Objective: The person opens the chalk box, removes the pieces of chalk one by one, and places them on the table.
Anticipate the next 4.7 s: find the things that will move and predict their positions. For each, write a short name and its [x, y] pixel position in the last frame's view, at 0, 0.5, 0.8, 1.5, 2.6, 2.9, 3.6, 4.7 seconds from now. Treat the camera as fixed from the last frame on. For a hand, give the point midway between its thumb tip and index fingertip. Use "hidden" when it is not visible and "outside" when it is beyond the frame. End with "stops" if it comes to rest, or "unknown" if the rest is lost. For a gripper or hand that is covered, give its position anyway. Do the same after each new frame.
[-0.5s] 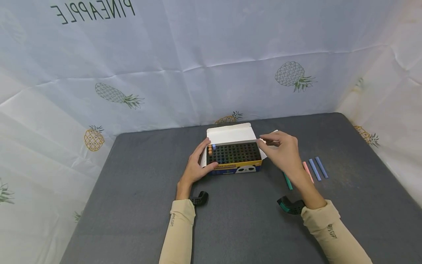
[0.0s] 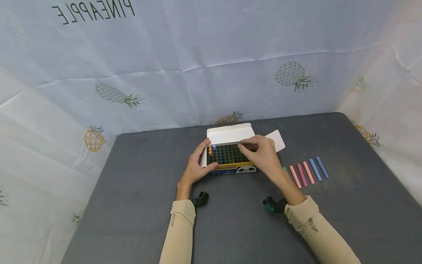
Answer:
blue chalk stick: [214, 147] [214, 147] [214, 147] [214, 146] [212, 141] [213, 140] [216, 142] [224, 157]
right hand: [239, 146] [225, 148] [217, 148] [213, 148] [211, 141] [212, 138] [215, 142] [223, 158]

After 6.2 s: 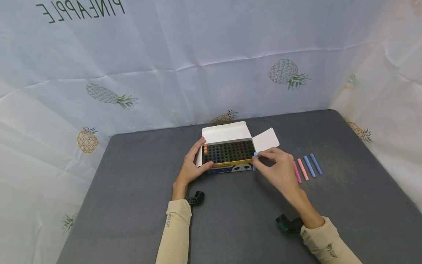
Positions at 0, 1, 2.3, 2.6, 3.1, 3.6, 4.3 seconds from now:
blue chalk stick: [255, 158] [286, 155] [323, 154] [320, 154] [319, 154] [318, 155] hidden
right hand: [256, 159] [289, 156] [327, 157] [325, 156] [323, 157] [323, 154] [305, 142]

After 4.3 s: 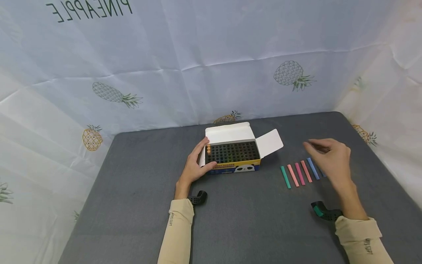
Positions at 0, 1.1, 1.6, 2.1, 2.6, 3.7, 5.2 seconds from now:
right hand: [309, 144] [266, 139] [245, 142] [225, 148] [209, 153] [207, 150] [214, 151]

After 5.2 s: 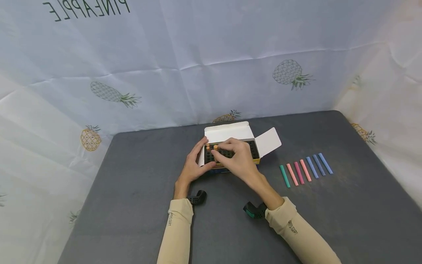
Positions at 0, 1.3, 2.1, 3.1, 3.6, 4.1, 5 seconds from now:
orange chalk stick: [216, 150] [256, 160] [304, 156] [346, 153] [338, 154] [335, 154] hidden
right hand: [213, 150] [255, 161] [305, 159] [349, 156] [340, 156] [339, 156] [334, 145]

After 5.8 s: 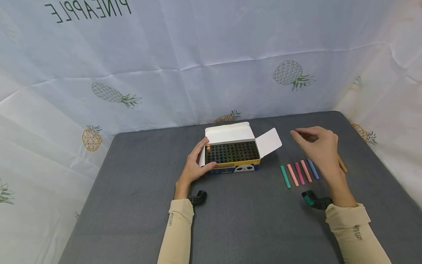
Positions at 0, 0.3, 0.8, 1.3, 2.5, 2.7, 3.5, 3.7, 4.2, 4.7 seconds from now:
orange chalk stick: [209, 148] [209, 148] [209, 148] [209, 148] [208, 148] [208, 147] [210, 142] [211, 141] [218, 150] [229, 160]
right hand: [297, 132] [274, 134] [245, 140] [227, 144] [207, 151] [207, 149] [206, 140] [208, 140] [216, 150] [227, 161]

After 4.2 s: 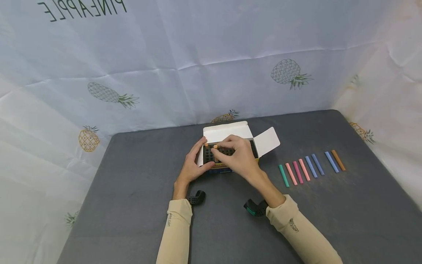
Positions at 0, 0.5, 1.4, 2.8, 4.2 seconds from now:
orange chalk stick: [216, 150] [227, 160] [259, 163] [327, 156] [340, 151]
right hand: [214, 150] [226, 161] [260, 160] [330, 157] [344, 151]

